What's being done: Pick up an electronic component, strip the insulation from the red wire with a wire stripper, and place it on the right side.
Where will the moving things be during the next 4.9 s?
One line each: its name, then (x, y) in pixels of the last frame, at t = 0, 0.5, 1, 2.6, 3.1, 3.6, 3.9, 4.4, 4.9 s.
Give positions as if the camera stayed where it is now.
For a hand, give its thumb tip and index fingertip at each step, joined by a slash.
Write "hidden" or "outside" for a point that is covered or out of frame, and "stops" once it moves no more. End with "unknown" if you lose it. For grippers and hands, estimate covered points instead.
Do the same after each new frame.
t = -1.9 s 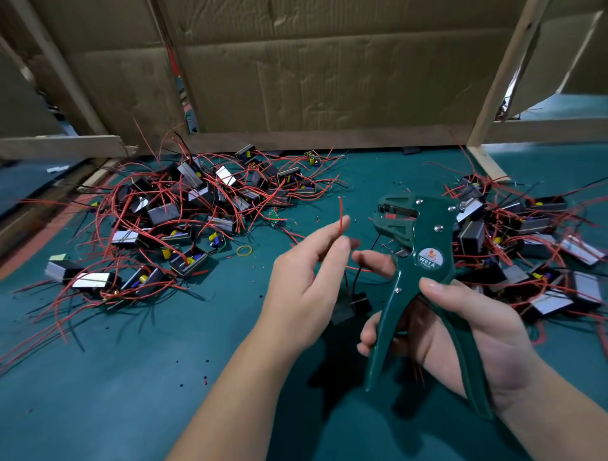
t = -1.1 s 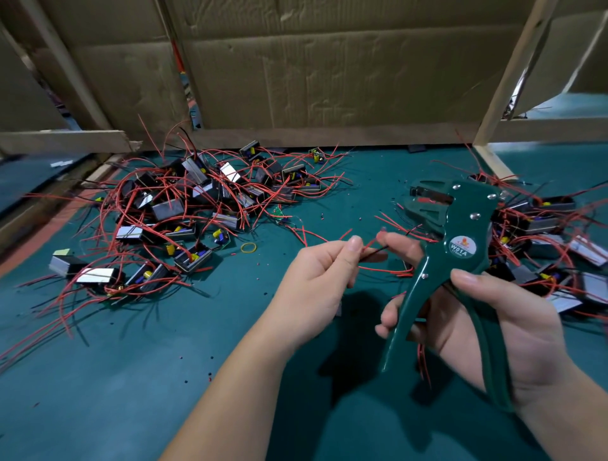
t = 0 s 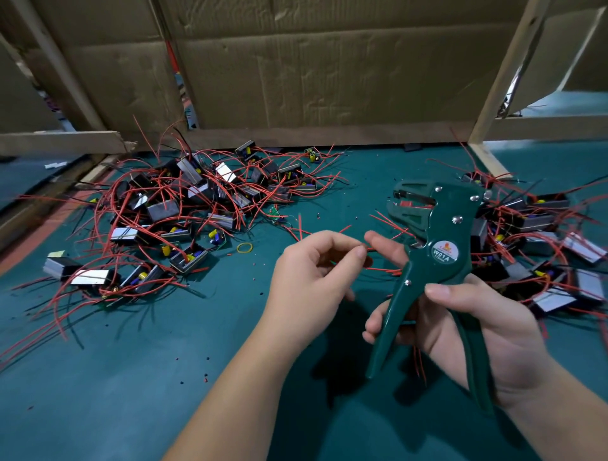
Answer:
green wire stripper: (439, 259) (426, 272) (411, 281) (409, 284) (413, 285) (417, 286) (420, 282) (424, 277) (434, 268)
black box component with wires: hidden (306, 291) hidden (301, 295) (300, 300) (299, 305) (302, 305) (307, 309) (360, 282)
left hand: (361, 250)/(368, 256) (322, 222)/(328, 229) (341, 231)/(345, 233) (331, 235)/(333, 244) (336, 238)/(337, 243) (335, 235)/(341, 238) (340, 232)/(347, 235) (305, 204)/(338, 219) (282, 211)/(279, 199)
right hand: (427, 299)/(366, 244) (422, 308)/(353, 276) (404, 312)/(357, 312) (417, 312)/(371, 316) unknown

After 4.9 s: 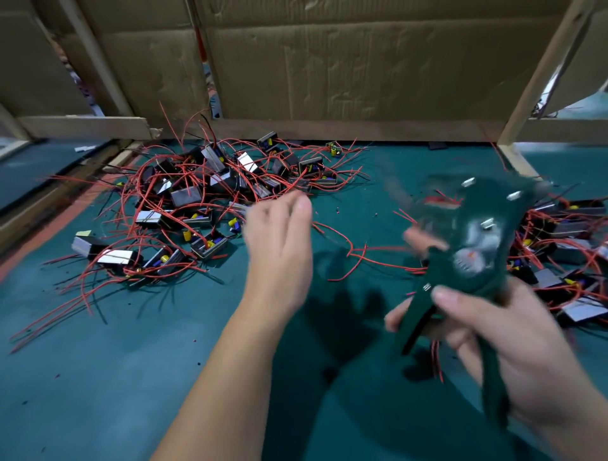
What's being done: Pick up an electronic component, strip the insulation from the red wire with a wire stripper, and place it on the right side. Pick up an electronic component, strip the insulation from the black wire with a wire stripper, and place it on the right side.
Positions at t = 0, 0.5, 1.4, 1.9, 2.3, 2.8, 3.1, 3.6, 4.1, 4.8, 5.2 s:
green wire stripper: (464, 266) (493, 249) (487, 258) (484, 258) (509, 245) (486, 261) (472, 271) (448, 288) (467, 265) (437, 286) (439, 282)
black box component with wires: (382, 277) (443, 251) hidden hidden hidden hidden hidden hidden hidden hidden hidden
black box component with wires: (210, 245) hidden hidden (362, 279) (342, 273) (338, 278) (336, 281) (333, 287) (353, 286) (322, 270) (328, 274)
left hand: (305, 202)/(302, 190) (269, 226)/(265, 202) (406, 266)/(402, 281) (380, 237)/(384, 238) (360, 224)/(366, 218) unknown
right hand: (428, 302)/(404, 247) (465, 269)/(445, 237) (484, 292)/(399, 241) (479, 303)/(398, 243) (515, 278)/(420, 234) unknown

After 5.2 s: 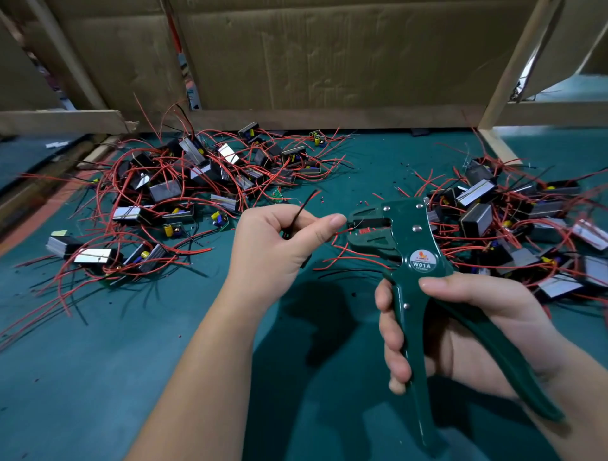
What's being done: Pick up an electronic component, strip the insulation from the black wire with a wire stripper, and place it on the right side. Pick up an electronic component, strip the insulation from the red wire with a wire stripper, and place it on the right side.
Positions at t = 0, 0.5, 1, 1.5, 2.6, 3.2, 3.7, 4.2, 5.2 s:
green wire stripper: (418, 265) (421, 260) (424, 255) (423, 253) (474, 236) (467, 236) (476, 235) (464, 244) (468, 245)
black box component with wires: (304, 260) (308, 263) (330, 255) (375, 239) hidden hidden hidden hidden hidden
small circuit board with yellow and blue parts: (219, 219) (219, 219) (219, 219) (219, 219) (313, 248) (314, 241) hidden hidden hidden
black box component with wires: (95, 258) (95, 258) (95, 258) (95, 258) (95, 258) (95, 258) (95, 258) (177, 251) (382, 235)
black box component with wires: (144, 257) (144, 257) (144, 257) (144, 257) (144, 257) (144, 257) hidden hidden (331, 277)
left hand: (345, 214)/(327, 240) (341, 215)/(331, 243) (272, 186)/(352, 203) (313, 200)/(377, 187) (286, 221)/(291, 217) (320, 247)/(317, 228) (291, 107)/(294, 62) (172, 273)/(150, 241) (362, 270)/(364, 232)

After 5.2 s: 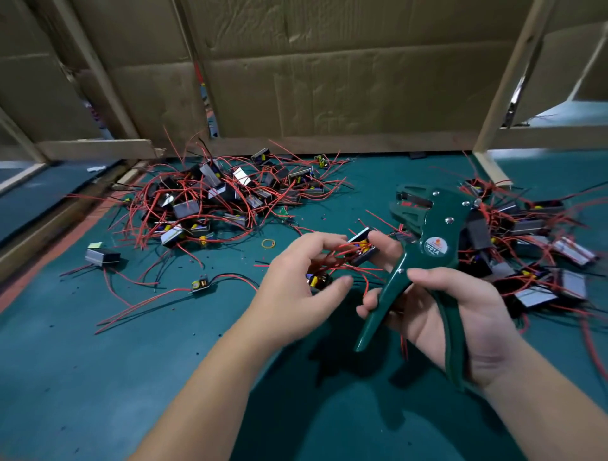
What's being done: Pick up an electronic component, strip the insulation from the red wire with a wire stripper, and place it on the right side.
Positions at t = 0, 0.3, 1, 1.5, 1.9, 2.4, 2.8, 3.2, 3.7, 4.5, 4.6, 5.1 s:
green wire stripper: (430, 255) (455, 244) (452, 246) (430, 252) (383, 316) (431, 250) (427, 252) (399, 275) (396, 279) (392, 276) (390, 277) (401, 280)
black box component with wires: (361, 246) (386, 233) (387, 219) (341, 262) (332, 267) (318, 275) (319, 266) (302, 272) (299, 264) (296, 253) (294, 254) (302, 260)
black box component with wires: (318, 280) (320, 280) (224, 246) stops
left hand: (350, 277)/(353, 244) (334, 290)/(333, 237) (380, 224)/(381, 227) (358, 232)/(372, 234) (345, 239)/(350, 238) (360, 244)/(359, 255) (354, 229)/(346, 235) (343, 241)/(339, 249) (339, 249)/(333, 255) (335, 241)/(314, 219) (334, 241)/(313, 220) (332, 241)/(325, 226)
right hand: (417, 285)/(360, 240) (424, 266)/(383, 223) (416, 272)/(392, 210) (402, 287)/(372, 252) (376, 349)/(338, 327) (424, 279)/(370, 253) (420, 277)/(361, 251) (395, 304)/(353, 305) (386, 298)/(362, 314) (398, 293)/(359, 306) (395, 297)/(356, 309) (388, 266)/(383, 317)

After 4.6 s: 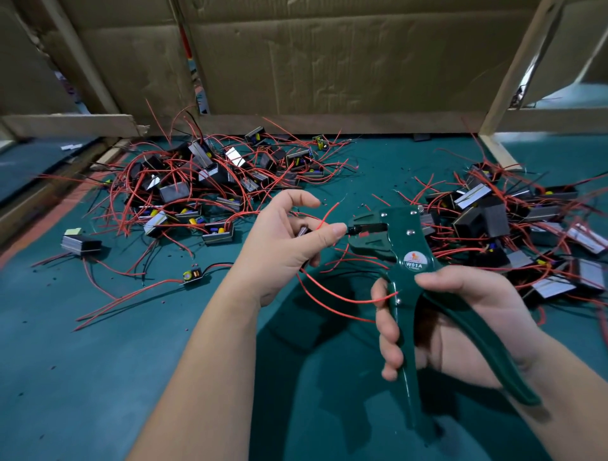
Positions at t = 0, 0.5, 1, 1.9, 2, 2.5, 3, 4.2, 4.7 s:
green wire stripper: (411, 269) (423, 272) (436, 255) (485, 227) (487, 229) (465, 236) (422, 262) (397, 270) (411, 253)
black box component with wires: (303, 243) (311, 250) (323, 240) hidden hidden hidden hidden hidden hidden
black box component with wires: (218, 234) (218, 234) (218, 234) (289, 213) (299, 210) (358, 193) (363, 253) (310, 253) (303, 254)
left hand: (342, 228)/(318, 205) (340, 228)/(330, 212) (287, 178)/(331, 192) (229, 243)/(219, 220) (239, 232)/(228, 221) (340, 220)/(357, 212) (359, 212)/(359, 207) (320, 206)/(322, 208) (329, 213)/(337, 215)
right hand: (421, 292)/(371, 304) (408, 257)/(401, 313) (426, 290)/(370, 271) (452, 245)/(432, 222) (455, 248)/(424, 241) (474, 264)/(387, 224) (422, 294)/(350, 250) (379, 307)/(352, 277) (416, 295)/(360, 308)

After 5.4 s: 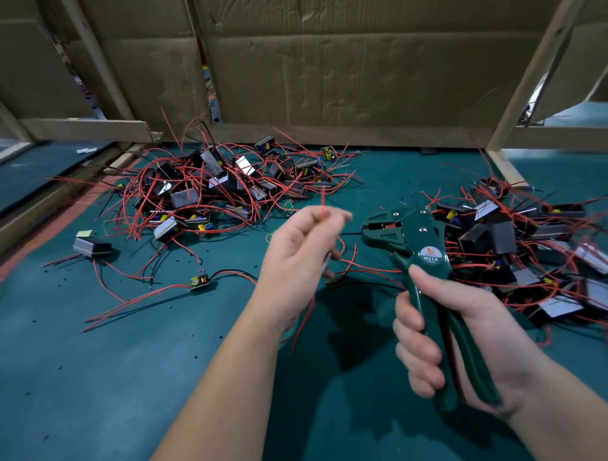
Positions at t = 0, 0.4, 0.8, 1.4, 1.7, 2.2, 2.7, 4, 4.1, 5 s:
green wire stripper: (427, 263) (430, 265) (423, 274) (415, 278) (426, 262) (435, 257) (468, 246) (443, 256) (442, 257) (436, 258)
black box component with wires: (166, 229) (166, 229) (166, 229) (166, 229) (166, 229) (166, 229) hidden (318, 244) (320, 250) (319, 241)
left hand: (340, 216)/(358, 223) (330, 212)/(343, 234) (336, 213)/(348, 236) (344, 218)/(350, 245) (329, 214)/(355, 228) (314, 203)/(327, 184) (200, 242)/(169, 202) (321, 210)/(319, 218) (326, 214)/(342, 218) (326, 212)/(338, 217)
right hand: (404, 270)/(417, 326) (437, 301)/(380, 307) (410, 301)/(355, 312) (398, 317)/(369, 340) (406, 271)/(393, 313) (418, 316)/(367, 280) (442, 280)/(395, 232) (448, 300)/(375, 265) (447, 301)/(375, 266) (442, 304)/(371, 270)

